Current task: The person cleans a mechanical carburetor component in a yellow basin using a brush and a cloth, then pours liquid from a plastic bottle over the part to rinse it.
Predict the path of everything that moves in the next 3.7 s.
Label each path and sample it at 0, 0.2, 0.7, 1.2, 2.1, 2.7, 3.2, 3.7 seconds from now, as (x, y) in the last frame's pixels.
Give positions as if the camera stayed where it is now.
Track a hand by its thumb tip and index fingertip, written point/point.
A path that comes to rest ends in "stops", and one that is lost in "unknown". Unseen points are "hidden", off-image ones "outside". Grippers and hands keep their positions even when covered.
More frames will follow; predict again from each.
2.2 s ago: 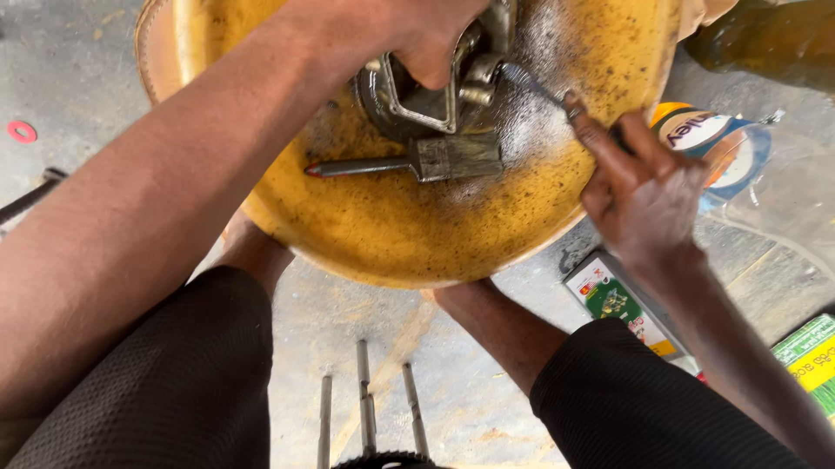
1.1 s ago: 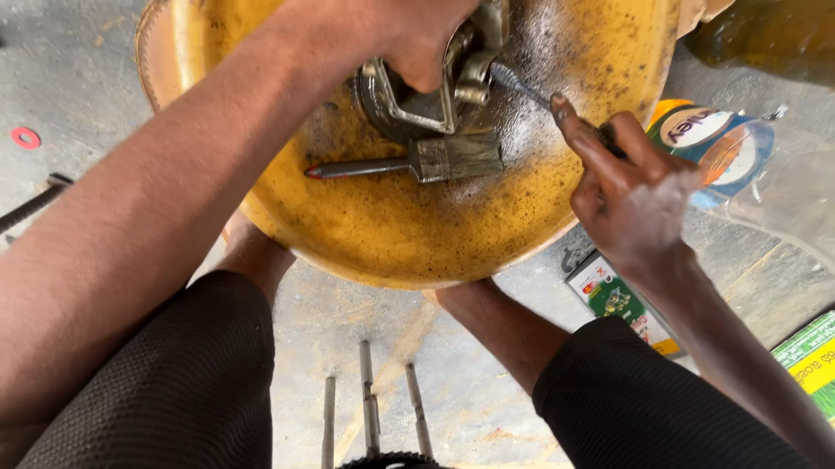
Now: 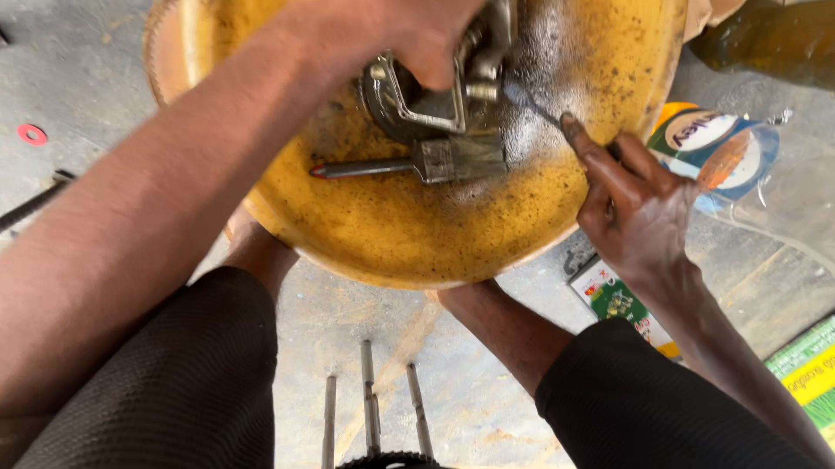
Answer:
metal carburetor part: (447, 68) (442, 66) (445, 67) (441, 69) (438, 60) (436, 54) (438, 51) (440, 61)
blue toothbrush: (555, 121) (546, 108) (539, 128) (575, 123) (538, 150) (549, 138) (526, 143) (475, 113)
right hand: (614, 162)/(569, 120) (601, 154)/(559, 108) (575, 184)/(569, 143) (587, 166)/(590, 136) (574, 171)/(554, 141) (587, 176)/(571, 138) (559, 170)/(539, 145) (504, 156)/(482, 114)

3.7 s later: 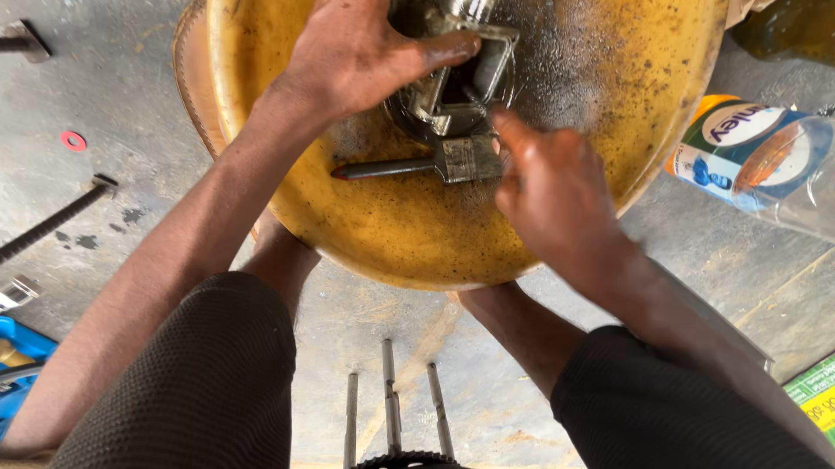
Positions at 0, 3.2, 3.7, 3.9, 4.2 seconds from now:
blue toothbrush: (493, 115) (557, 133) (534, 114) (557, 139) (531, 143)
left hand: (462, 54)/outside (483, 12)/(473, 21) unknown
right hand: (522, 158)/(500, 116) (603, 188)/(573, 127) (583, 176)/(564, 133) (590, 191)/(569, 152) (568, 196)/(548, 154)

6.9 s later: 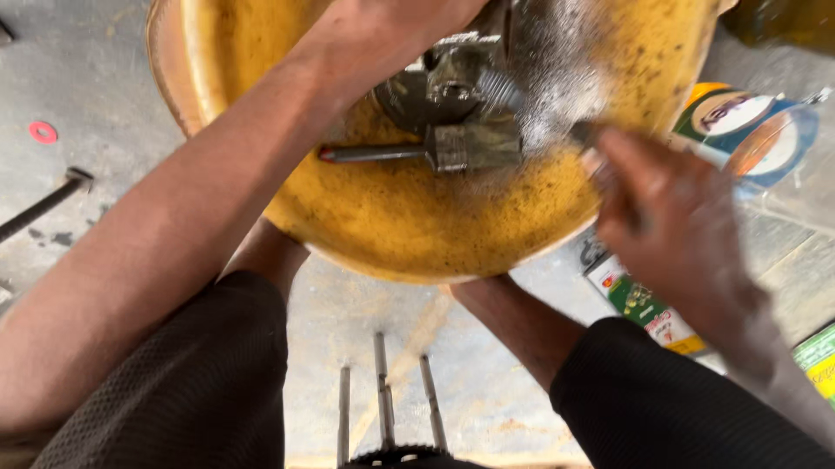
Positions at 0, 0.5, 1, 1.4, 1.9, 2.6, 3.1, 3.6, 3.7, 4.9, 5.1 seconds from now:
metal carburetor part: (457, 55) (461, 64) (467, 74) (462, 88) (453, 99) (454, 64) (450, 74) (459, 83) (459, 86) (458, 83) (453, 77)
blue toothbrush: (555, 124) (499, 153) (517, 192) (541, 170) stops
green plastic bottle of liquid: (783, 21) (783, 21) (783, 21) (783, 21) outside outside hidden hidden hidden hidden hidden
right hand: (605, 187)/(590, 162) (532, 213)/(532, 177) (533, 221)/(524, 206) (753, 147)/(782, 128) (819, 4)/outside (670, 209)/(786, 139) (696, 228)/(766, 132) (731, 203)/(783, 98) (734, 199)/(785, 92) (777, 140)/(814, 38) (795, 116)/(828, 24)

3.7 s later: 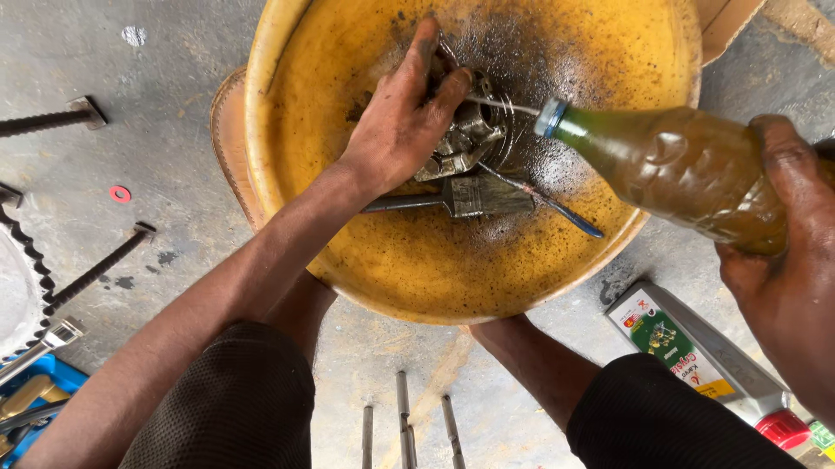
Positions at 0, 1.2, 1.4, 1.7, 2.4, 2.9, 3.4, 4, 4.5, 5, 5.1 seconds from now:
metal carburetor part: (459, 126) (458, 125) (454, 119) (466, 110) (469, 110) (467, 110) (465, 116) (460, 120) (455, 116) (461, 128) (455, 133)
green plastic bottle of liquid: (685, 172) (668, 167) (678, 149) (692, 158) (667, 165) (662, 168) (658, 201) (651, 190) (705, 132) (718, 111) (709, 125)
left hand: (460, 77)/(446, 41) (468, 94)/(460, 40) (441, 75)/(447, 39) (412, 139)/(426, 74) (444, 150)/(445, 55) (462, 152)/(434, 49) (448, 143)/(442, 51) (463, 151)/(452, 43) (458, 126)/(457, 46) (462, 117)/(457, 52) (459, 117)/(450, 63)
right hand: (729, 224)/(763, 125) (760, 169)/(782, 77) (774, 147)/(796, 63) (788, 114)/(804, 54) (772, 147)/(787, 92) (774, 150)/(778, 95) (757, 166)/(755, 119) (754, 144)/(749, 127) (817, 95)/(782, 93) outside/(827, 88) outside/(817, 94)

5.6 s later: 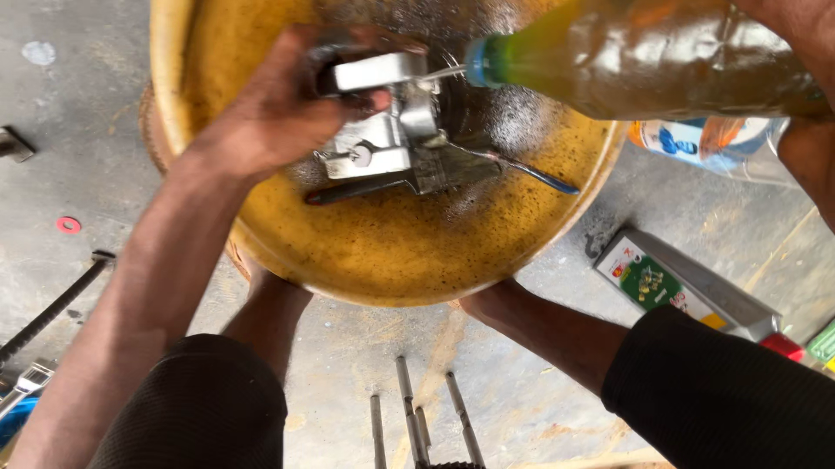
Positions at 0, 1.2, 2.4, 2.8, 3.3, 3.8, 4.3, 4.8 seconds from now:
metal carburetor part: (378, 115) (393, 143) (393, 129) (391, 112) (405, 110) (406, 79) (387, 76) (387, 80)
green plastic bottle of liquid: (659, 55) (642, 108) (628, 146) (637, 128) (642, 100) (641, 101) (640, 92) (652, 82)
left hand: (379, 86)/(389, 51) (387, 138)/(404, 66) (405, 139)/(404, 70) (416, 128)/(392, 48) (406, 117)/(379, 35) (402, 100)/outside (376, 88)/(314, 7) (391, 117)/(328, 19)
right hand: (722, 98)/(704, 92) (660, 139)/(652, 132) (596, 155)/(596, 148) (591, 155)/(591, 147) (606, 143)/(608, 134) (619, 129)/(623, 119) (620, 130)/(627, 119) (642, 98)/(650, 85)

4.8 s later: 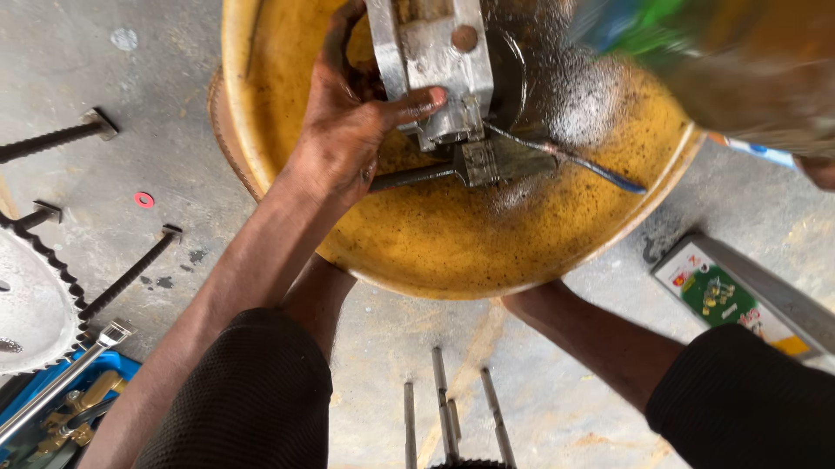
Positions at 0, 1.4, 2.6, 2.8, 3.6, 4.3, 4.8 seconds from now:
metal carburetor part: (433, 65) (424, 70) (393, 59) (393, 57) (407, 86) (433, 91) (442, 98)
blue toothbrush: (564, 155) (564, 155) (499, 127) (512, 137) (539, 169) (536, 193) (516, 170)
green plastic bottle of liquid: (731, 65) (789, 15) stops
left hand: (436, 104)/(376, 1) (418, 106)/(363, 9) (368, 56)/outside (363, 58)/outside (379, 67)/(332, 12) (367, 97)/(334, 19) (378, 105)/(344, 20)
right hand: (716, 82)/(727, 68) (769, 36)/(808, 9) (537, 157)/(509, 122) (551, 178)/(531, 143) (585, 198)/(537, 159) (606, 228)/(562, 190) (598, 211)/(565, 185)

